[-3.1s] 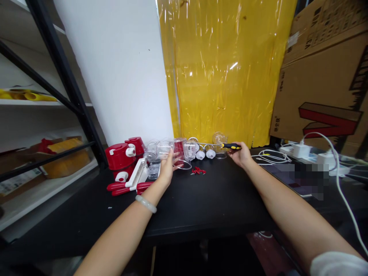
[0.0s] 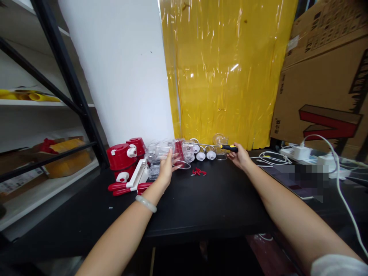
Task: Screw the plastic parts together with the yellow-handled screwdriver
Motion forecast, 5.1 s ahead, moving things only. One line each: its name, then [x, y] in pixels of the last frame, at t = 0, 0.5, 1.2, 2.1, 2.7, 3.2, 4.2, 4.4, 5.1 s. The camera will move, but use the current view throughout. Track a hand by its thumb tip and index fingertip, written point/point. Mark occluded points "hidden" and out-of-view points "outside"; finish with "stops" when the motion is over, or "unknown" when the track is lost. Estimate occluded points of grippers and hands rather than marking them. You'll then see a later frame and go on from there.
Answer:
right hand: [233, 142]/[234, 146] [236, 140]/[235, 145] [240, 139]/[237, 144] [238, 142]/[236, 145] [236, 141]/[237, 144] [239, 137]/[238, 143] [243, 135]/[236, 142] unknown

